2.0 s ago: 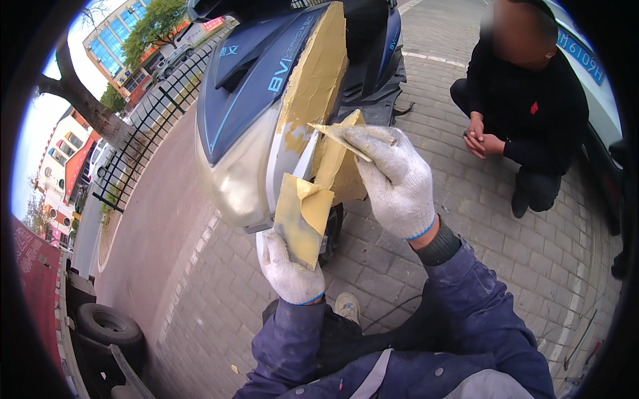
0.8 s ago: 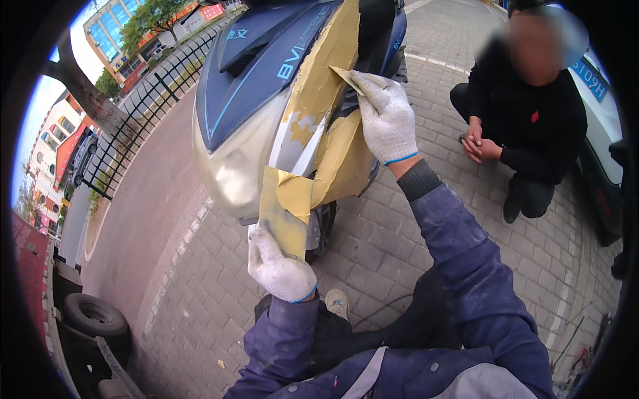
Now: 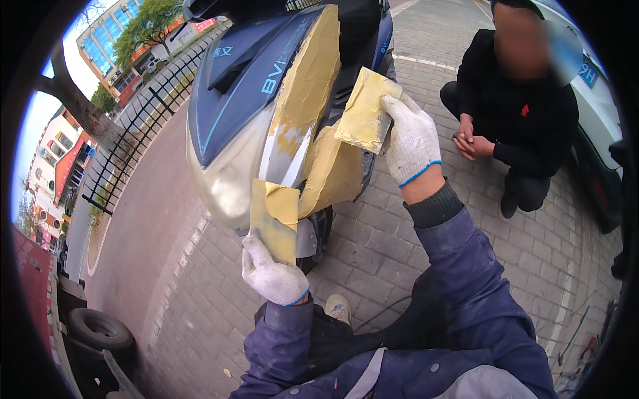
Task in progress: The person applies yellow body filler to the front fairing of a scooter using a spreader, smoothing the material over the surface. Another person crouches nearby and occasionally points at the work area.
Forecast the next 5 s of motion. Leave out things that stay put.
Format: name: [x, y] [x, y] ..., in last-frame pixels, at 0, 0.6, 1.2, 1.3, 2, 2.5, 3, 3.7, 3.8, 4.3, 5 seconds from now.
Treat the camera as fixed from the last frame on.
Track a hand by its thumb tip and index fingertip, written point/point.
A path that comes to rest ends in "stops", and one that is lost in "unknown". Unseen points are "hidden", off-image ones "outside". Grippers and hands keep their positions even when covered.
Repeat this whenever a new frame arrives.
metal scraper plate with yellow filler: [275, 219] [271, 218] [272, 217] [271, 217] [271, 218] [271, 215] [296, 220] [308, 216] [313, 219] [316, 215] [277, 223]
yellow filler-coated spreader: [367, 110] [331, 114] [339, 47] [325, 50] [327, 46] [280, 118] [323, 178] [357, 207] [355, 206] [342, 218] [351, 22]
left hand: [243, 238]/[259, 220] [242, 236]/[256, 219] [243, 234]/[257, 218] [242, 235]/[257, 218] [242, 236]/[257, 219] [241, 232]/[258, 215] [253, 228]/[272, 206] [280, 240]/[284, 219] [289, 244]/[286, 220] [302, 241]/[301, 223] [250, 250]/[262, 225]
right hand: [389, 98]/[377, 88] [337, 93]/[329, 89] [341, 55]/[338, 40] [329, 67]/[325, 49] [335, 62]/[327, 43] [294, 148]/[276, 120] [338, 202]/[325, 170] [365, 208]/[357, 189] [366, 207]/[358, 189] [355, 225]/[344, 206] [361, 25]/[353, 14]

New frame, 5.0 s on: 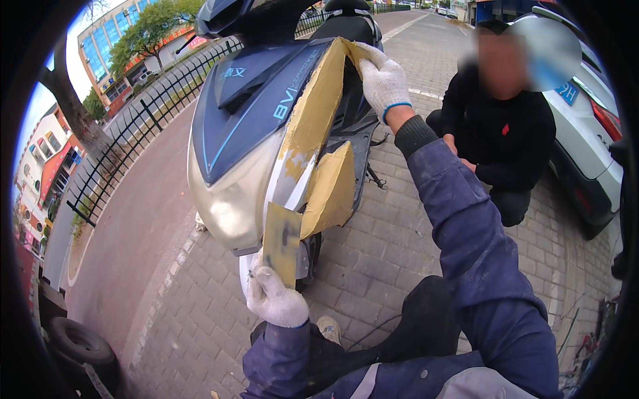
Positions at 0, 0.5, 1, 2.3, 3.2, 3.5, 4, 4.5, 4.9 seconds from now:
metal scraper plate with yellow filler: [282, 242] [278, 241] [282, 236] [261, 242] [283, 246] stops
yellow filler-coated spreader: [354, 55] [343, 55] [333, 105] [275, 172] [359, 179] [364, 94] [350, 92] [365, 95] [355, 61]
left hand: [255, 267]/[265, 244] [250, 266]/[262, 245] [257, 260]/[267, 239] [231, 268]/[245, 242] [248, 250]/[269, 236] [246, 251]/[268, 239] [245, 250]/[267, 235] [249, 247]/[272, 233] [247, 252]/[266, 239]
right hand: [363, 59]/[356, 47] [351, 67]/[344, 49] [345, 120]/[331, 101] [295, 197]/[273, 171] [370, 174]/[359, 162] [370, 84]/[369, 79] [346, 81]/[341, 74] [374, 92]/[366, 85] [353, 50]/[351, 46]

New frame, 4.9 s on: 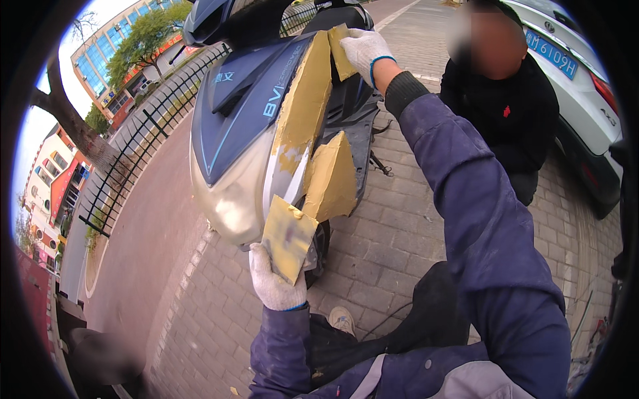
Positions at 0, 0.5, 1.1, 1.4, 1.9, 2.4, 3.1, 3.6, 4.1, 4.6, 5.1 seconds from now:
metal scraper plate with yellow filler: [288, 236] [293, 235] [346, 244] [341, 240] [365, 246] [358, 244] [357, 248] [370, 249] [377, 249] [371, 246] [364, 246]
yellow filler-coated spreader: [342, 52] [339, 79] [388, 226] [396, 245] [400, 241] [367, 259] [426, 210] [423, 198] [418, 197] [405, 216] [403, 226]
left hand: [251, 246]/[270, 233] [250, 241]/[276, 223] [313, 239]/[314, 228] [308, 244]/[320, 237] [347, 260]/[345, 246] [327, 251]/[319, 237] [310, 247]/[336, 233] [325, 248]/[358, 235] [354, 254]/[368, 243] [346, 250]/[360, 239] [344, 248]/[354, 239]
right hand: [339, 41]/[337, 37] [340, 80]/[333, 72] [393, 241]/[391, 219] [405, 252]/[401, 237] [409, 244]/[403, 231] [382, 266]/[375, 254] [440, 224]/[437, 202] [441, 212]/[436, 190] [425, 219]/[423, 200] [405, 234]/[405, 212] [399, 246]/[397, 226]

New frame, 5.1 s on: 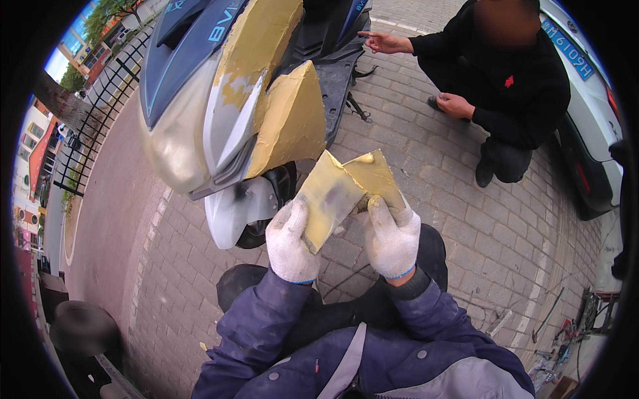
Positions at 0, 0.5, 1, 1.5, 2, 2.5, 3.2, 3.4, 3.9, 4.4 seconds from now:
metal scraper plate with yellow filler: [326, 199] [320, 194] [353, 229] [332, 214] [322, 201] [382, 204] [346, 271] [226, 213] hidden hidden
yellow filler-coated spreader: [375, 180] [360, 205] [361, 226] [361, 247] [369, 211] [392, 215] [431, 258] [462, 235] [401, 194] [353, 173]
left hand: [300, 201]/[315, 189] [288, 199]/[306, 184] [330, 221]/[347, 217] [303, 209]/[324, 201] [301, 220]/[301, 205] [369, 231]/[380, 207] [323, 290]/[337, 261] [188, 233]/[219, 192] unknown
right hand: [368, 204]/[368, 178] [369, 213]/[363, 195] [372, 200]/[337, 210] [348, 211]/[337, 207] [383, 206]/[375, 193] [406, 217]/[401, 201] [455, 259]/[444, 244] [488, 235]/[471, 220] [421, 196]/[412, 187] [361, 168]/[353, 167]

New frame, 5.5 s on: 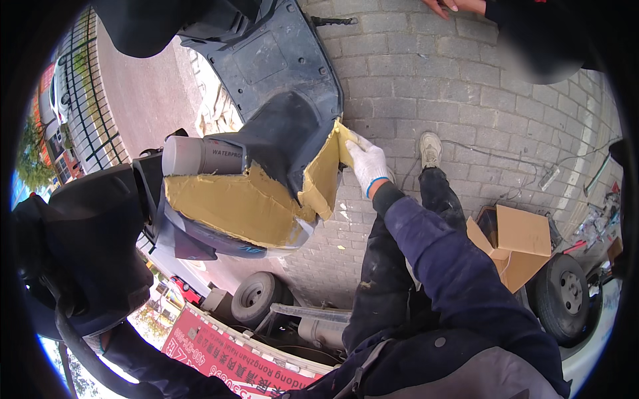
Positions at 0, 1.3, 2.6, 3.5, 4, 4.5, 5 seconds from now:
yellow filler-coated spreader: [346, 144] [341, 132] [318, 163] [328, 173] [362, 168] [338, 162] [374, 205]
left hand: [57, 245]/[35, 242] [68, 252]/[43, 243] [66, 248]/[42, 244] [73, 288]/[50, 288] [61, 277]/[41, 275] [43, 268]/[33, 278] [42, 298]/[44, 283]
right hand: [346, 143]/[346, 133] [353, 137]/[344, 130] [336, 174]/[321, 161] [328, 185]/[328, 161] [367, 175]/[367, 161] [339, 175]/[340, 158] [379, 214]/[377, 202]

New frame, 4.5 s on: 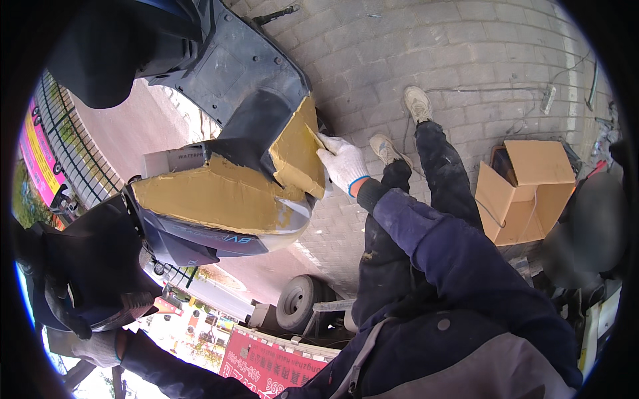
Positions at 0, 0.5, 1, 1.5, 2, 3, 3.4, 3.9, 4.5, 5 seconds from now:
metal scraper plate with yellow filler: [63, 341] [63, 325] [61, 324] [61, 343] [59, 339] [54, 331] [52, 310] [52, 296] [58, 295] [53, 288]
yellow filler-coated spreader: [316, 139] [365, 170] [382, 175] [341, 111] [313, 98] [335, 163] [339, 193] [331, 163] [338, 177] [359, 190]
left hand: [67, 305]/[60, 318] [69, 332]/[72, 321] [67, 330]/[68, 323] [55, 312]/[53, 319] unknown
right hand: [321, 150]/[318, 135] [373, 177]/[368, 166] [385, 175]/[382, 169] [347, 108]/[344, 104] [321, 100]/[316, 95] [343, 169]/[340, 156] [341, 191]/[343, 182] [332, 162]/[331, 151] [341, 169]/[333, 164] [359, 181]/[356, 177]

